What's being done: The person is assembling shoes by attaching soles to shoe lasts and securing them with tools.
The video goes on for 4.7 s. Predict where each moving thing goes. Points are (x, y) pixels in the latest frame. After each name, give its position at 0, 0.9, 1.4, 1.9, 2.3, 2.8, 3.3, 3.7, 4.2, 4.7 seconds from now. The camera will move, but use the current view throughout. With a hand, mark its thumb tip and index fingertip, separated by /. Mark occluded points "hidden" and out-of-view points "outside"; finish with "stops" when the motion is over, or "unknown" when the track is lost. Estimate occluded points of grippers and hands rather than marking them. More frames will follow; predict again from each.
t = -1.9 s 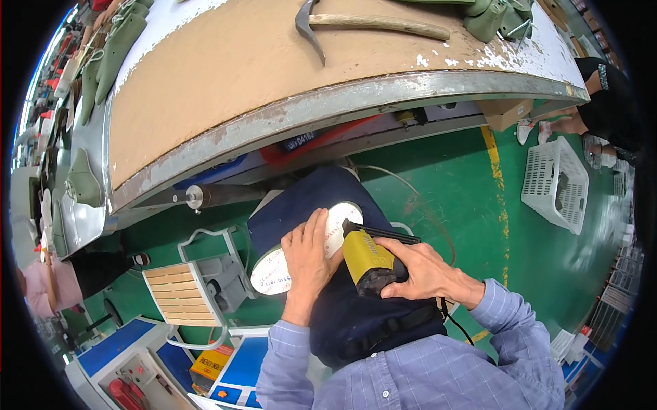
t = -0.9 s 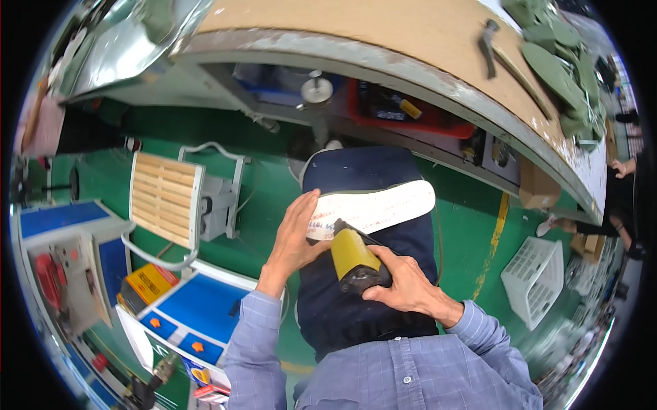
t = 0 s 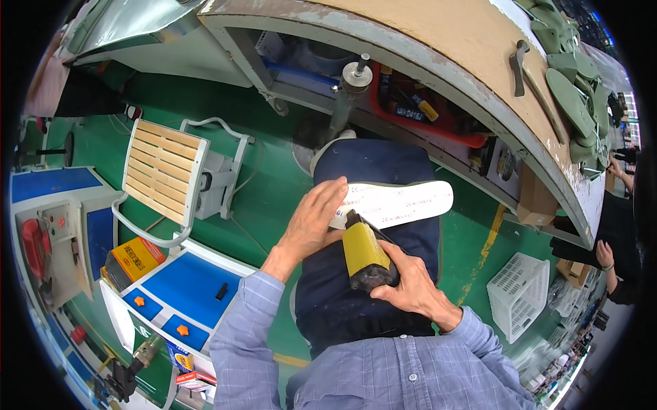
green shoe last with white insole attached: (388, 204) (365, 183) (365, 189) (364, 192) (367, 193) (373, 195) (370, 193) (368, 202) (373, 204) (363, 197)
yellow pneumatic staple gun: (368, 256) (390, 273) stops
wooden-handled hammer: (536, 90) (536, 90) (536, 90) (536, 90) (534, 87) (538, 195) (513, 213) (498, 183) (481, 177) (458, 195)
left hand: (342, 232)/(348, 189) (338, 182)/(302, 148) (340, 185)/(325, 162) (322, 186)/(309, 164) (312, 187)/(307, 165) (376, 217)/(393, 175) (364, 210)/(389, 172) (367, 218)/(394, 182) (375, 219)/(399, 184) (375, 217)/(397, 181)
right hand: (367, 298)/(380, 240) (373, 211)/(384, 172) (367, 212)/(377, 166) (396, 229)/(411, 191) (535, 118)/(549, 100) (520, 230)/(543, 204) (500, 235)/(504, 220) (495, 221)/(500, 183) (483, 222)/(487, 177) (470, 250)/(460, 208)

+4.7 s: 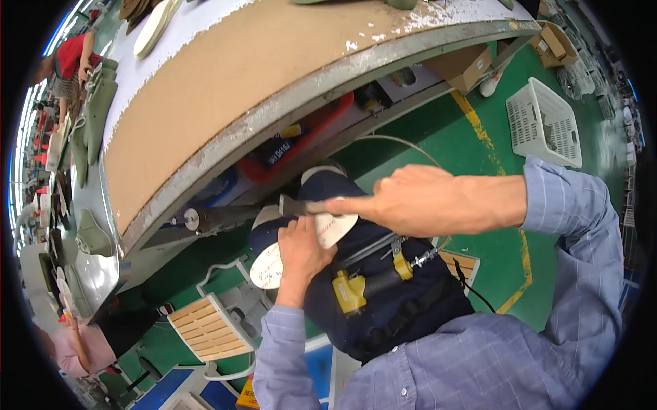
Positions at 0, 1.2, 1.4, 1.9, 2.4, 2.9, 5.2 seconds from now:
yellow pneumatic staple gun: (372, 278) (372, 278) (372, 278) (370, 270) (318, 270) (354, 287) hidden
wooden-handled hammer: (313, 207) (325, 72) stops
left hand: (330, 246)/(315, 210) (272, 260)/(262, 252) (277, 256)/(269, 252) (277, 248)/(269, 250) (276, 253)/(268, 255) (267, 255)/(266, 253) unknown
right hand: (387, 217)/(332, 208) (319, 256)/(283, 226) (326, 252)/(289, 220) (391, 285)/(370, 260) (348, 287)/(344, 255) (380, 303)/(368, 253) (185, 190)/(177, 161)

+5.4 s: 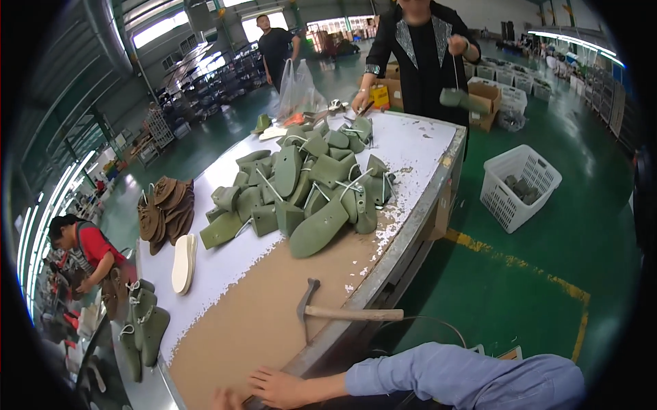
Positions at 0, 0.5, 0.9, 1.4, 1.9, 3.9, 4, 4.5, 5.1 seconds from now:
yellow pneumatic staple gun: hidden hidden hidden (263, 314) (269, 278) stops
stack of pale yellowish insoles: (182, 261) (182, 261) (182, 261) (182, 261) (182, 261) (215, 335) (217, 328) (225, 373) (173, 383)
green last heel piece with metal pins: hidden hidden hidden hidden hidden hidden hidden (257, 222) (233, 238)
left hand: (233, 397)/(224, 391) (261, 389)/(243, 381) (275, 392)/(250, 380) (292, 394)/(271, 387) (288, 397)/(270, 391) (207, 372)/(206, 378) (229, 347)/(227, 352) (255, 393)/(228, 393) (214, 367)/(199, 367)
right hand: (263, 403)/(254, 390) outside/(413, 406) outside (288, 333)/(274, 318) (244, 236)/(246, 225) (240, 350)/(226, 334) (246, 344)/(253, 339) (219, 291)/(223, 284) (233, 243)/(238, 235)

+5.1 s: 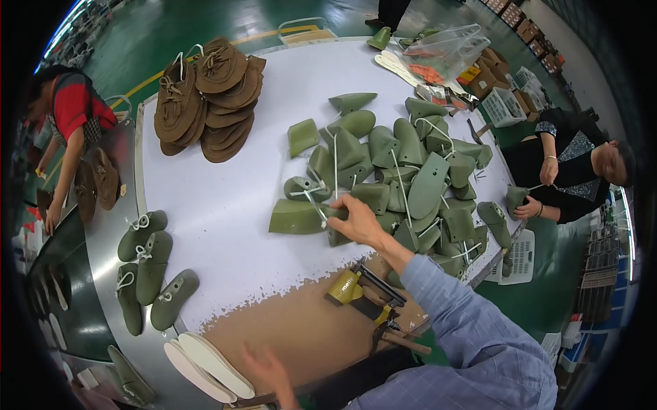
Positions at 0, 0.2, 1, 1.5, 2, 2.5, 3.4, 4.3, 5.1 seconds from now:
olive-green two-piece shoe last with string: (298, 217) (288, 253) (272, 330) (268, 354) (268, 354) (271, 359) (280, 406) outside (342, 396)
grey-green two-piece shoe last with string: (307, 189) (322, 237) (235, 312) (283, 298) (293, 335) (272, 340) (269, 246) stops
green two-piece shoe last with string: (331, 161) (329, 206) (281, 313) (271, 297) (304, 249) (307, 204) stops
green last heel piece with metal pins: (341, 228) (329, 269) (367, 364) (325, 328) (369, 199) (316, 300) stops
left hand: (266, 349)/(242, 343) (315, 331)/(284, 308) (284, 309)/(278, 295) (307, 311)/(301, 314) (330, 341)/(329, 333) (237, 325)/(222, 304) (295, 400)/(281, 406) outside outside
right hand: (330, 221)/(334, 205) (327, 261)/(327, 246) (371, 351)/(372, 346) (308, 314)/(306, 313) (397, 149)/(389, 149) (302, 350)/(286, 342) (259, 370)/(251, 369) outside (415, 332)/(411, 319)

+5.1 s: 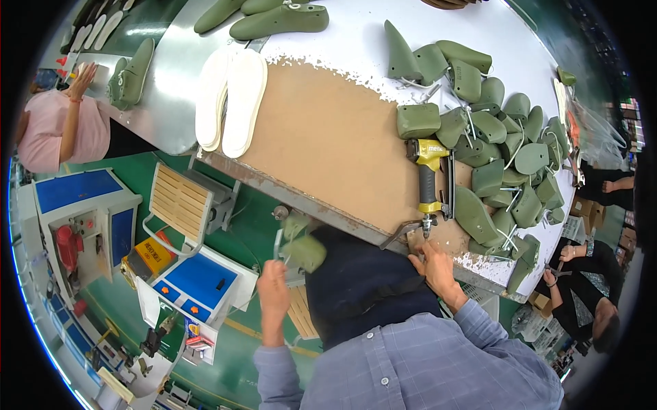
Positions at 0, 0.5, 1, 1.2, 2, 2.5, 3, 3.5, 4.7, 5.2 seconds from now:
wooden-handled hammer: (413, 241) (417, 244) (362, 225) (353, 213) (365, 218) (356, 212) (352, 210) (394, 191) (403, 181) (403, 181)
olive-green two-piece shoe last with string: (304, 246) (296, 237) (289, 230) (293, 230) (290, 234) (291, 229) (289, 230) (288, 237) (344, 117) (324, 135)
left hand: (273, 262)/(279, 269) (319, 224)/(316, 228) (319, 222)/(314, 229) (324, 220)/(319, 227) (320, 215)/(318, 223) (322, 217)/(322, 227) (320, 217)/(318, 232) (306, 233)/(310, 246) (349, 157)/(336, 126) (340, 166)/(346, 143)
right hand: (411, 258)/(420, 245) (414, 256)/(423, 253) (358, 243)/(347, 223) (361, 229)/(343, 213) (362, 231)/(345, 216) (365, 227)/(344, 212) (366, 229)/(344, 211) (401, 217)/(391, 202) (221, 163)/(223, 165) (389, 139)/(392, 136)

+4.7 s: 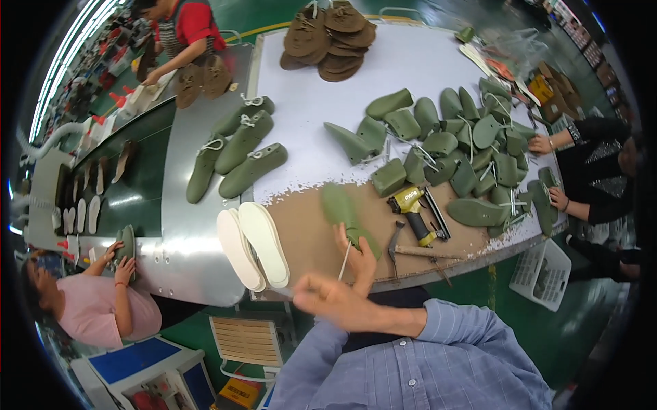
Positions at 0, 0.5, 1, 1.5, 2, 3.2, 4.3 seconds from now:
wooden-handled hammer: (419, 252) (419, 252) (419, 252) (420, 233) (391, 234) (454, 212) (454, 212)
olive-green two-piece shoe last with string: (348, 220) (341, 237) (332, 239) (336, 240) (338, 236) (277, 199) (277, 199)
grey-green two-piece shoe last with string: (358, 139) (358, 139) (358, 139) (358, 139) (358, 139) (343, 180) (384, 225)
left hand: (366, 239)/(344, 223) (363, 248)/(358, 230) (356, 244)/(351, 227) (356, 247)/(348, 230) (352, 247)/(349, 229) (332, 207)/(332, 175) (375, 254)/(371, 225)
right hand: (299, 293)/(297, 294) (384, 216)/(384, 212) (357, 236)/(358, 228) (434, 266)/(434, 252) (404, 261)/(407, 248) (353, 177)/(354, 172) (391, 245)/(385, 261)

